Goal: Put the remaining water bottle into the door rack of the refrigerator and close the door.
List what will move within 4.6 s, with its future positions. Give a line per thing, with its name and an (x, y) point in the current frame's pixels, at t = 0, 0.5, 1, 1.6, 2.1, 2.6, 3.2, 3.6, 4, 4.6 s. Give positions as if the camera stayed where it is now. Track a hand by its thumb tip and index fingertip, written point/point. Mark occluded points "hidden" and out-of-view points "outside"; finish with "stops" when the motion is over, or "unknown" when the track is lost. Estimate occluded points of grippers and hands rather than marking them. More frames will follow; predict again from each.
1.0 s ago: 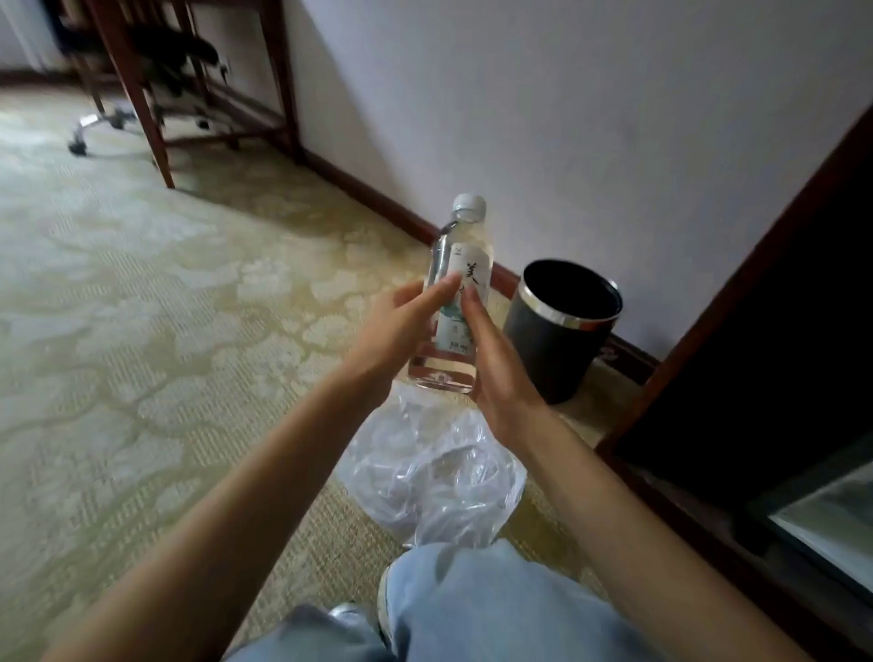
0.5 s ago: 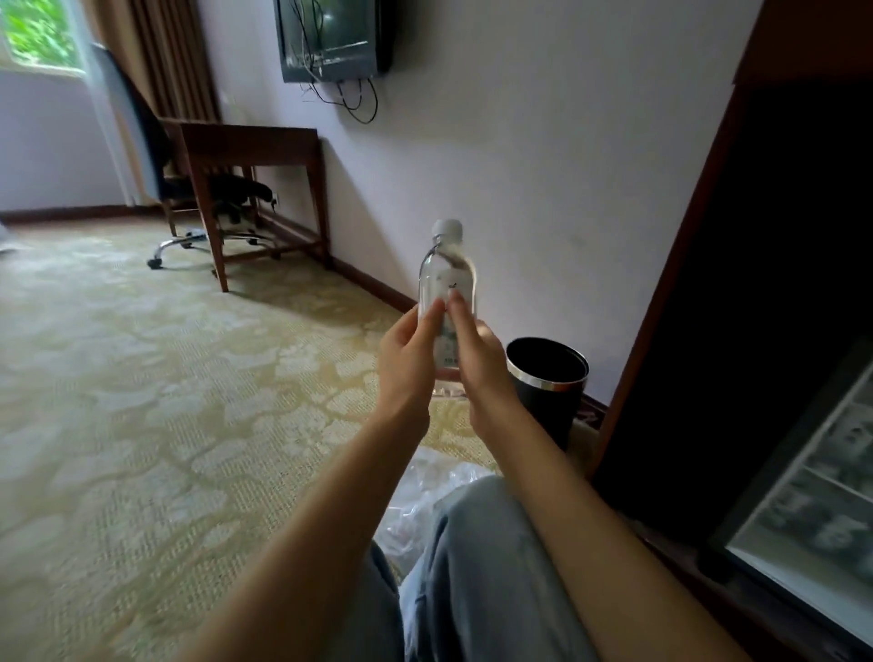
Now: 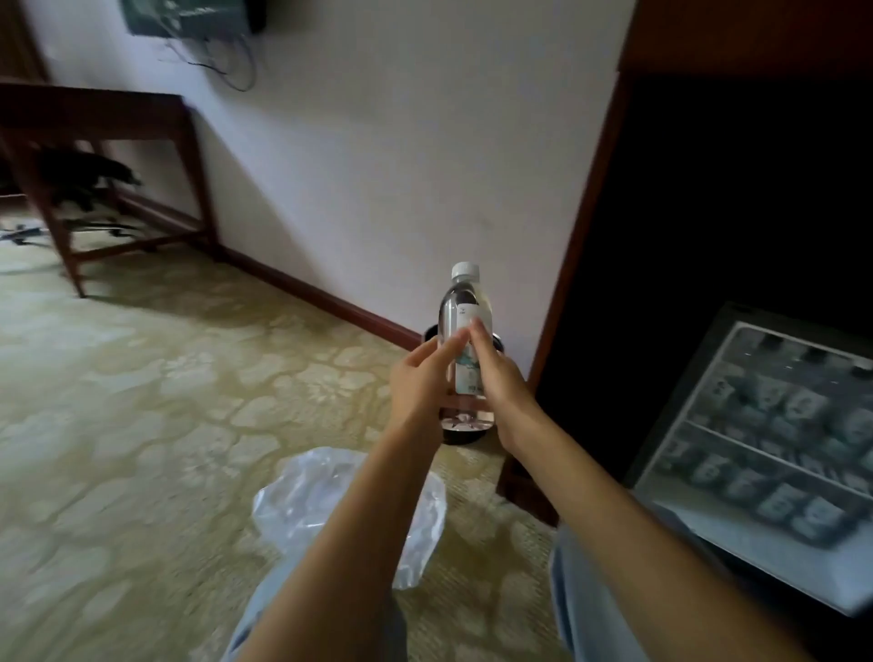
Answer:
clear water bottle with white cap: (467, 349) (706, 403) (866, 477) outside outside outside outside outside outside outside
left hand: (470, 332)/(472, 336) (705, 394)/(707, 393) outside/(830, 462) outside outside outside outside outside outside outside
right hand: (470, 317)/(445, 344) (701, 378)/(673, 391) (853, 451)/(827, 464) outside outside outside outside outside outside outside

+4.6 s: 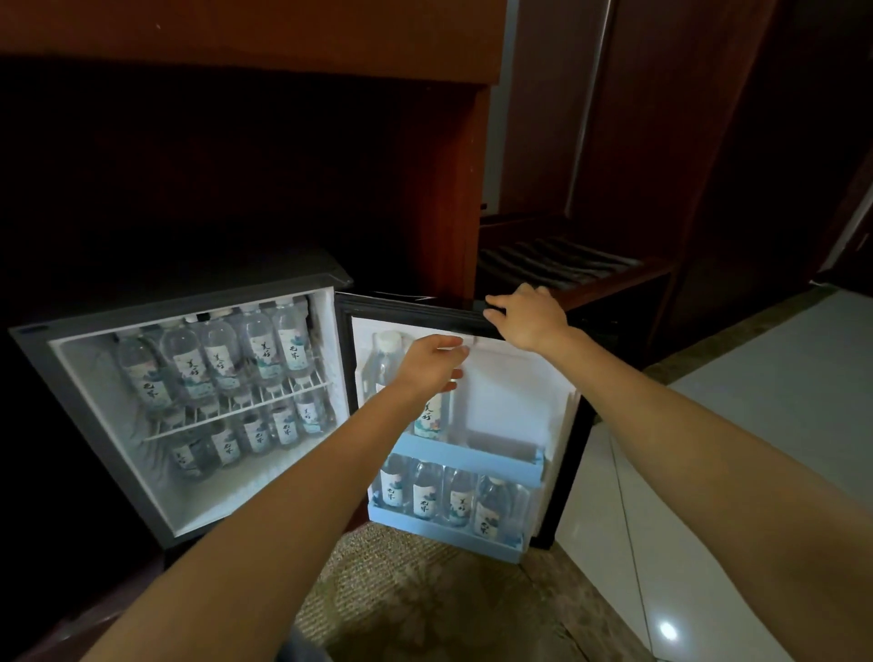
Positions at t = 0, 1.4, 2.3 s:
mini refrigerator door: (464, 426) (231, 468) (237, 412)
left hand: (466, 348)/(461, 341) (83, 445)/(67, 372) (44, 372)/(56, 314)
right hand: (486, 306)/(489, 294) (106, 411)/(112, 385) (86, 361)/(100, 338)

